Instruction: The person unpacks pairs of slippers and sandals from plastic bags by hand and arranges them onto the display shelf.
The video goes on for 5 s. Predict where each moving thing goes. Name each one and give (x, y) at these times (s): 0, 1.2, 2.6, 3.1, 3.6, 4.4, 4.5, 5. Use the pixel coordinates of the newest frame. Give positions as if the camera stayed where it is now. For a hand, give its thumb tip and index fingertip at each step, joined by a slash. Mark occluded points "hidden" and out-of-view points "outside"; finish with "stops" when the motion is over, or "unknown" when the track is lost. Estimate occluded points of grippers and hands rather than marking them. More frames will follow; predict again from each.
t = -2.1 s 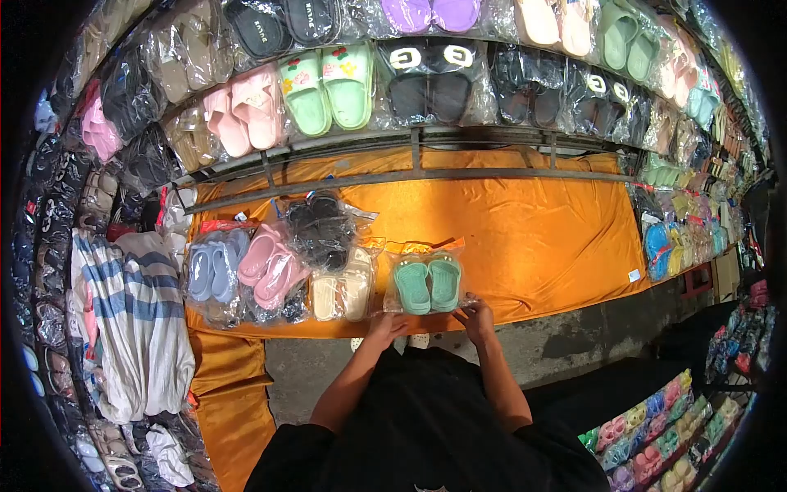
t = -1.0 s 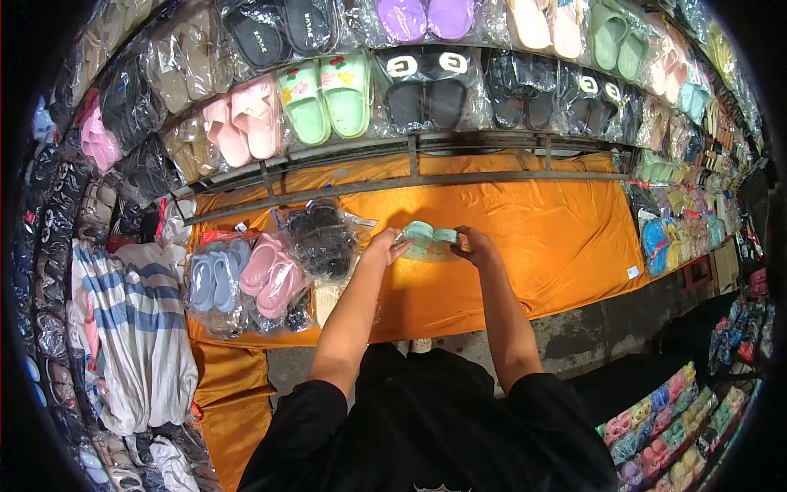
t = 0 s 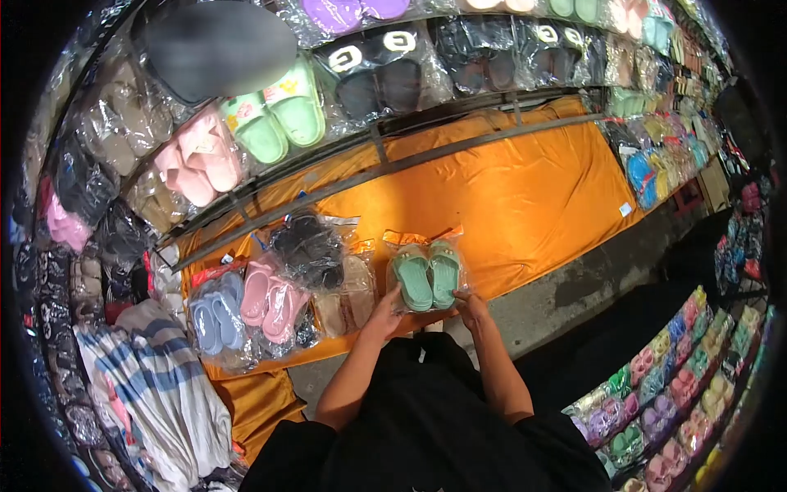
bagged mint green slippers: (427, 276) (597, 287) (601, 176) (609, 147) (600, 105) (601, 104) (606, 101) (599, 102)
left hand: (402, 285)/(407, 286) (569, 303)/(575, 286) (599, 203)/(595, 199) (608, 176)/(602, 171) (601, 118)/(590, 111) (596, 111)/(585, 99) (600, 106)/(591, 92) (599, 122)/(592, 103)
right hand: (455, 292)/(458, 282) (589, 325)/(597, 315) (619, 195)/(615, 189) (627, 164)/(624, 153) (611, 113)/(605, 102) (611, 108)/(611, 100) (611, 107)/(611, 100) (612, 116)/(616, 105)

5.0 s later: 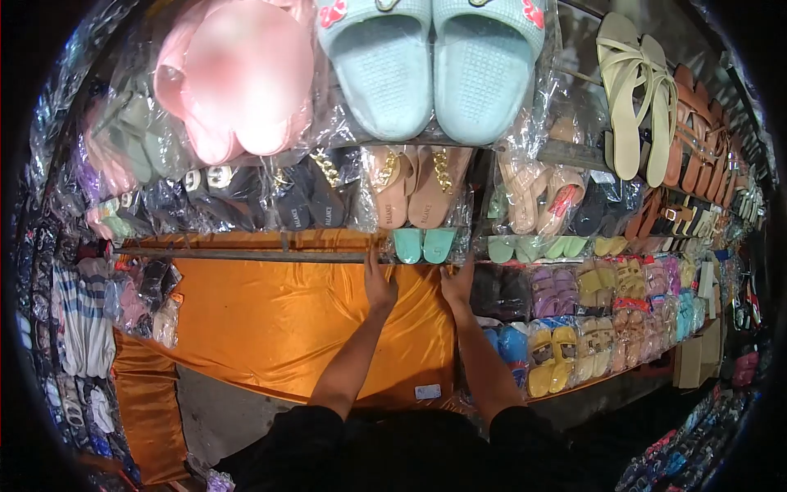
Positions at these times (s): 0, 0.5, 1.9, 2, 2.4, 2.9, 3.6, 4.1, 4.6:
black sandals in bag with red-blue header: (154, 278) (154, 278) (154, 278) (154, 278) (154, 278) (154, 278) (155, 283) (175, 299) (219, 316)
left hand: (391, 275)/(373, 246) (354, 391)/(350, 382) (245, 451)/(248, 450) (239, 449)/(241, 447) (187, 400)/(191, 400) (145, 333)/(150, 333) (136, 317)/(141, 319) (158, 334)/(163, 335) (197, 362)/(197, 359)
right hand: (447, 266)/(469, 248) (394, 394)/(392, 386) (224, 406)/(224, 402) (219, 411)/(219, 407) (189, 375)/(190, 373) (170, 326)/(175, 325) (156, 306)/(158, 306) (172, 320)/(172, 321) (240, 364)/(248, 364)

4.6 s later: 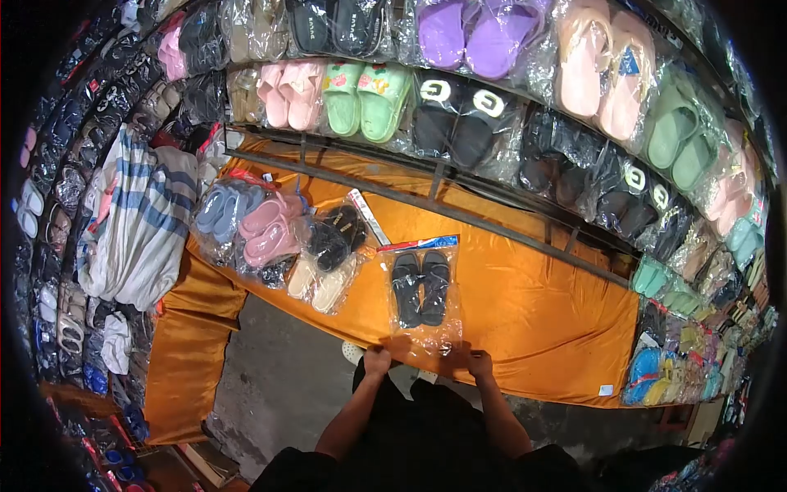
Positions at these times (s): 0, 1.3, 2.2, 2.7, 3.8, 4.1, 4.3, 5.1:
black sandals in bag with red-blue header: (421, 289) (434, 313) (426, 329) (422, 334) (432, 319) (432, 309) stops
left hand: (387, 344)/(382, 338) (393, 310)/(397, 319) (407, 333)/(415, 333) (405, 342)/(416, 340) (399, 320)/(404, 323) (404, 316)/(403, 314) (404, 321)/(404, 317) (407, 342)/(401, 318)
right hand: (466, 354)/(470, 354) (474, 303)/(469, 309) (444, 323)/(443, 319) (437, 334)/(426, 334) (471, 321)/(467, 321) (470, 315)/(468, 311) (470, 319)/(470, 310) (475, 324)/(477, 324)

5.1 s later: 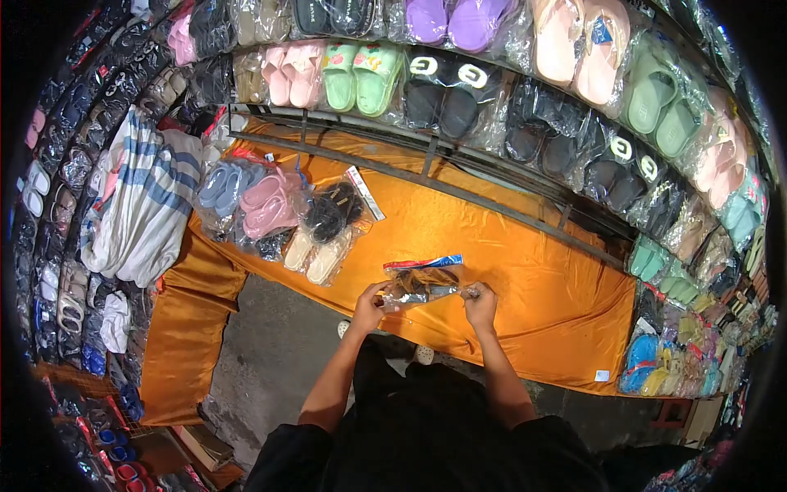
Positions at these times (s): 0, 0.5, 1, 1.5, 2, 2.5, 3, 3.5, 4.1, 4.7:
black sandals in bag with red-blue header: (424, 283) (426, 285) (430, 290) (435, 283) (433, 272) (463, 290) (497, 323) (559, 314) (613, 265) (612, 249)
left hand: (397, 308)/(391, 284) (388, 305)/(392, 300) (393, 309)/(392, 310) (406, 308)/(414, 310) (422, 304)/(421, 302) (440, 322)/(440, 308) (464, 342)/(470, 332) (538, 339)/(541, 318) (601, 292)/(599, 273) (605, 259)/(606, 243)
right hand: (464, 292)/(467, 292) (470, 293)/(471, 293) (460, 313)/(470, 311) (478, 303)/(458, 300) (450, 305)/(454, 294) (467, 334)/(475, 320) (509, 359)/(504, 351) (553, 354)/(564, 343) (624, 297)/(628, 284) (628, 262)/(632, 255)

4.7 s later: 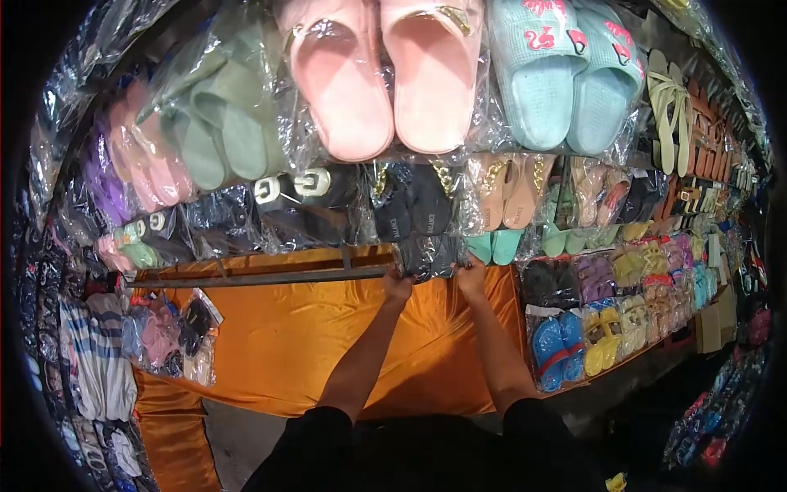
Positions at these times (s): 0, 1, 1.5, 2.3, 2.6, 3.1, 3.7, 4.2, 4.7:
black gold-trimmed flip-flops in bag with white header: (195, 323) (195, 323) (195, 323) (195, 323) (195, 323) (195, 323) (195, 323) (197, 326) (193, 353)
left hand: (415, 275)/(407, 256) (407, 275)/(400, 261) (408, 305)/(402, 274) (339, 432)/(335, 420) (299, 438)/(292, 423) (241, 449)/(239, 444) (211, 414)/(212, 410) (189, 390)/(192, 385) (174, 384)/(191, 382)
right hand: (451, 263)/(455, 250) (454, 270)/(467, 260) (429, 302)/(442, 278) (358, 428)/(359, 419) (318, 433)/(321, 422) (247, 436)/(246, 425) (203, 388)/(207, 382) (195, 350)/(200, 353) (198, 377)/(201, 373)

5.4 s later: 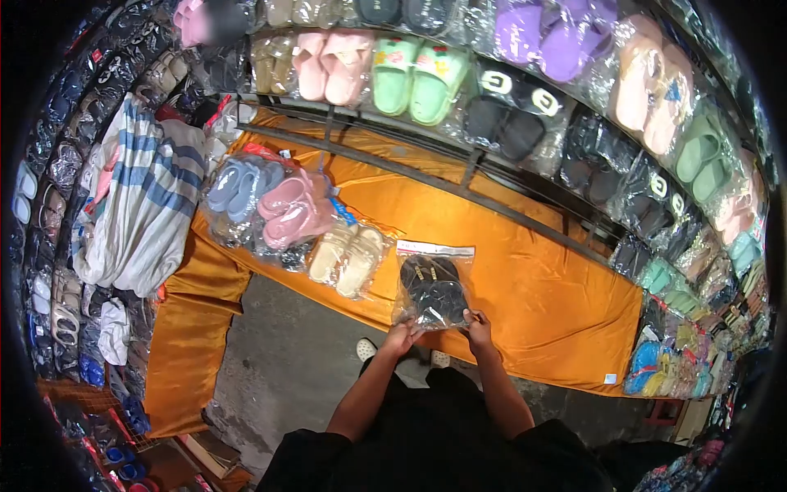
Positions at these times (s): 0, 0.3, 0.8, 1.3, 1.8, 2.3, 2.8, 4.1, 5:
black gold-trimmed flip-flops in bag with white header: (433, 289) (454, 296) (454, 296) (450, 295) (449, 294) (450, 294) (449, 296) (454, 294) (459, 294)
left hand: (414, 317)/(416, 311) (438, 332)/(433, 323) (441, 336)/(434, 312) (431, 330)/(418, 308) (427, 310)/(418, 290) (425, 302)/(419, 286) (433, 315)/(424, 293) (440, 324)/(433, 295) (452, 306)/(456, 288)
right hand: (465, 310)/(466, 312) (489, 319)/(490, 321) (478, 324)/(482, 320) (459, 335)/(462, 321) (452, 333)/(456, 319) (455, 333)/(458, 316) (451, 334)/(449, 314) (458, 317)/(482, 321) (468, 289)/(484, 284)

